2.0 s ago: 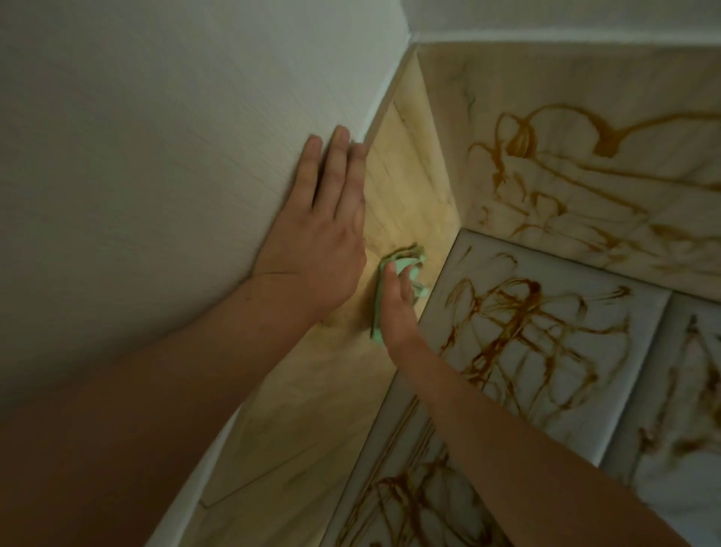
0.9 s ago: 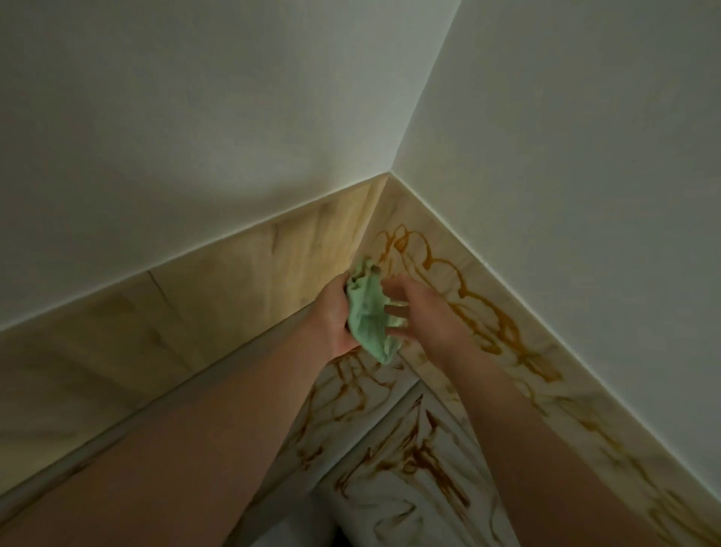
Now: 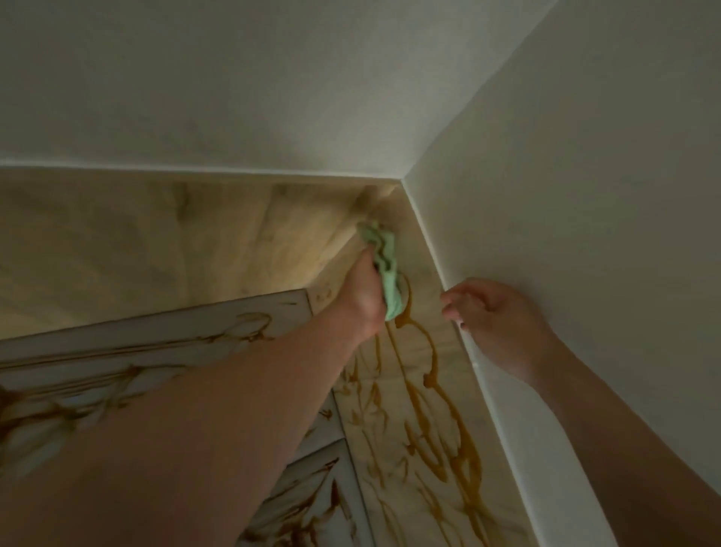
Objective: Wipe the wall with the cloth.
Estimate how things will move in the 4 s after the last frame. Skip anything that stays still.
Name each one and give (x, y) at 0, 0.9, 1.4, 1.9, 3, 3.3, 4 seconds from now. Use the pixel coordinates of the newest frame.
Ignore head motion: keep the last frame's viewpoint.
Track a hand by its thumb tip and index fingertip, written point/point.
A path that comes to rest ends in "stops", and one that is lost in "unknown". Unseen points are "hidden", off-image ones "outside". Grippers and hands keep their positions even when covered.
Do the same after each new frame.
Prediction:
green cloth: (385, 268) (399, 316) (385, 288) (367, 299) (476, 510) (452, 470) (413, 425)
left hand: (381, 242)/(408, 248) (410, 318)/(391, 310) (393, 283)/(376, 269) (377, 296)/(366, 287) (503, 536)/(482, 488) (479, 489)/(446, 443) (432, 439)/(415, 413)
right hand: (453, 297)/(441, 307) (433, 295)/(441, 253) (437, 282)/(437, 241) (418, 295)/(413, 269) (561, 522)/(548, 486) (562, 541)/(548, 505) (453, 429)/(455, 383)

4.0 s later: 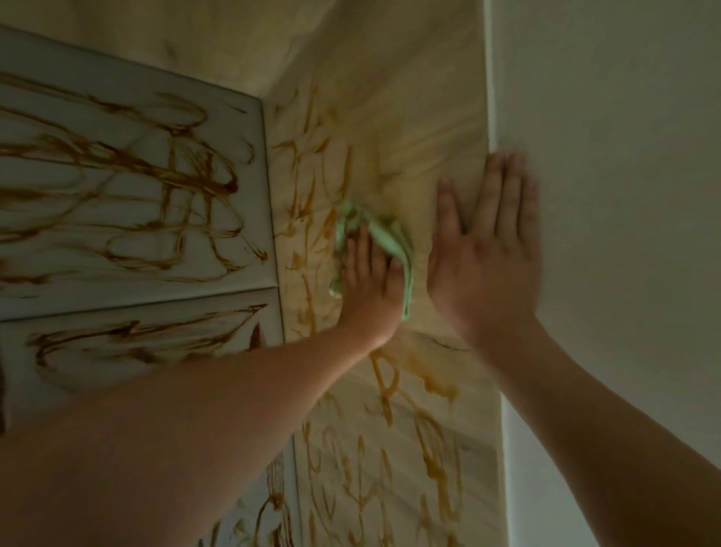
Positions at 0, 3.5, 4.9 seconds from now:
right hand: (445, 222)/(459, 175) (408, 83)/(426, 9) unknown

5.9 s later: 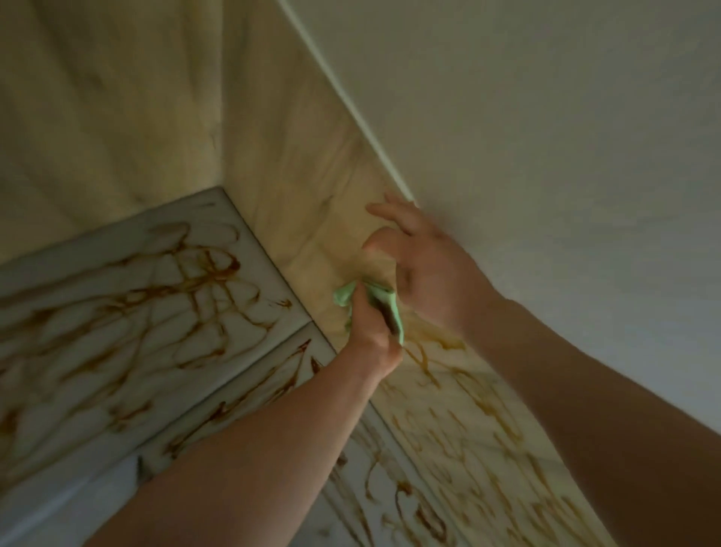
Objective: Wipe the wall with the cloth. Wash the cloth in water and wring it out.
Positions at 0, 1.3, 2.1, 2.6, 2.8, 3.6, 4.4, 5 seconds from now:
green cloth: (376, 305) outside hidden hidden hidden hidden hidden hidden
left hand: (362, 277)/(394, 275) outside unknown
right hand: (401, 255)/(374, 258) outside unknown

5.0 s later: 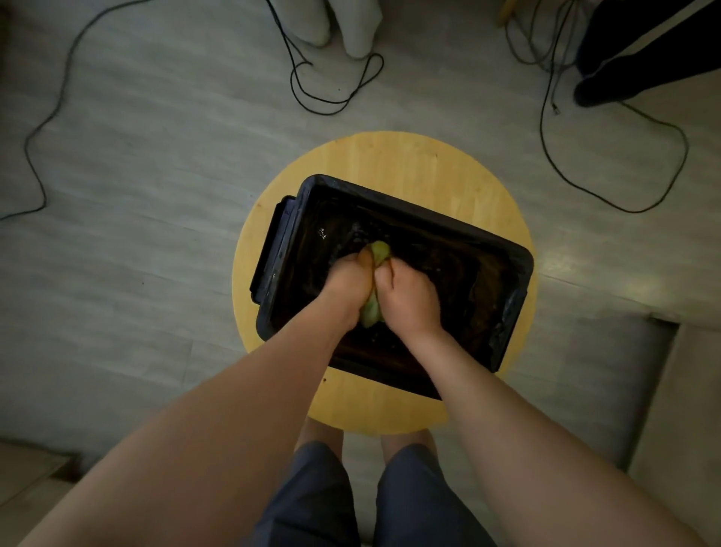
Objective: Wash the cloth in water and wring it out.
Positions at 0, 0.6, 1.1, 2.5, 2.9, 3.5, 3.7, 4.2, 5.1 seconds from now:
green cloth: (374, 284) (382, 291) (384, 297) (378, 285) (374, 282) (384, 281) (375, 285) (382, 270) (397, 282)
left hand: (369, 252)/(385, 265) (348, 264)/(341, 257) (345, 273)/(354, 258) (358, 257)/(347, 255) (385, 259)/(395, 275) (361, 258)/(360, 251) (365, 262)/(359, 249) (374, 272)/(388, 282) (362, 317)/(371, 253)
right hand: (384, 263)/(380, 287) (421, 261)/(422, 274) (415, 284)/(408, 293) (417, 255)/(430, 261) (371, 275)/(366, 306) (414, 262)/(438, 251) (396, 270)/(397, 271) (376, 271)/(373, 298) (404, 309)/(423, 271)

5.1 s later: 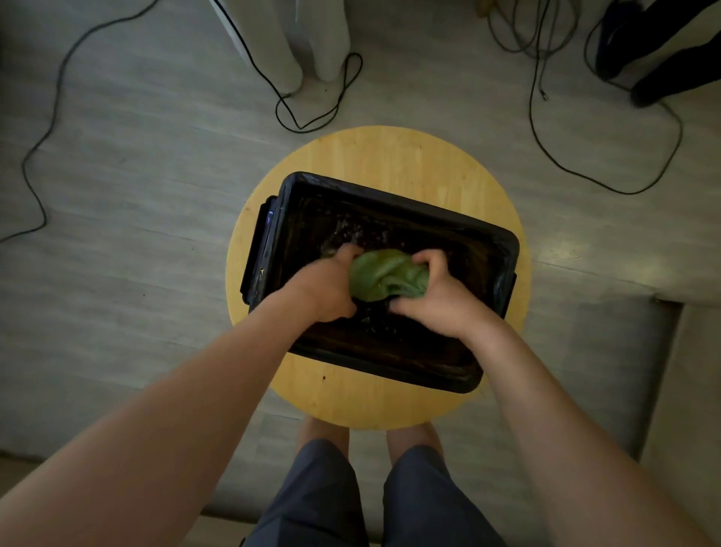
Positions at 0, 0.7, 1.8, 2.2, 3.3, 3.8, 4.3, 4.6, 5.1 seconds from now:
green cloth: (385, 275) (382, 281) (368, 260) (365, 269) (372, 261) (369, 278) (360, 267) (375, 277) (369, 266)
left hand: (353, 312)/(359, 248) (353, 251)/(344, 276) (337, 263)/(339, 259) (368, 245)/(377, 261) (361, 261)/(372, 267) (352, 246)/(357, 262) (370, 270)/(383, 274) (350, 257)/(338, 253) (359, 263)/(368, 266)
right hand: (393, 301)/(411, 263) (425, 236)/(406, 255) (414, 257)/(428, 255) (348, 267)/(357, 301) (366, 254)/(360, 285) (382, 266)/(387, 262) (365, 250)/(369, 269) (413, 252)/(431, 258) (359, 264)/(358, 300)

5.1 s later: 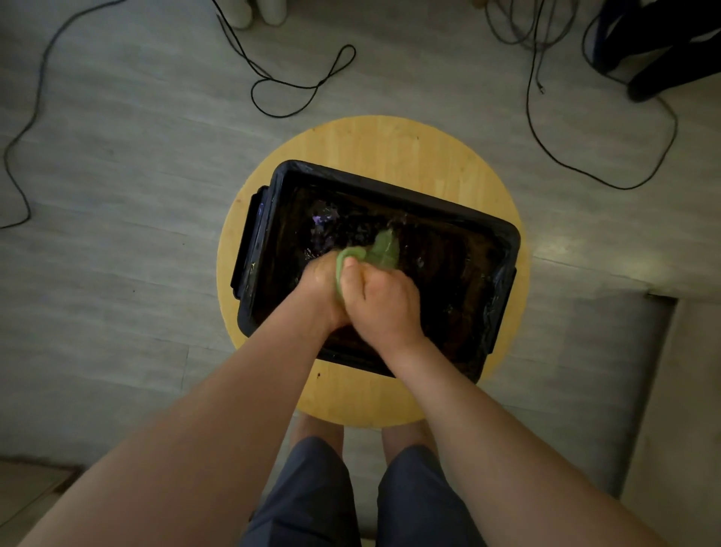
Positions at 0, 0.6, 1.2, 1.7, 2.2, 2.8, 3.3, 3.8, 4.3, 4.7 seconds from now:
green cloth: (365, 259) (375, 252) (382, 263) (381, 266) (386, 280) (372, 280) (386, 276) (399, 295) (401, 291) (381, 280)
left hand: (354, 257)/(364, 260) (367, 310)/(382, 243) (374, 269)/(370, 234) (374, 307)/(357, 220) (360, 277)/(362, 251) (362, 317)/(356, 304) (359, 299)/(385, 242) (365, 283)/(411, 242) (371, 299)/(408, 252) (365, 271)/(364, 266)
right hand: (355, 257)/(354, 295) (370, 272)/(356, 280) (409, 234)/(393, 243) (398, 242)/(381, 242) (376, 289)/(361, 286) (385, 280)/(386, 265) (394, 313)/(392, 305) (385, 330)/(387, 329) (385, 325)/(395, 318) (374, 308)/(389, 300)

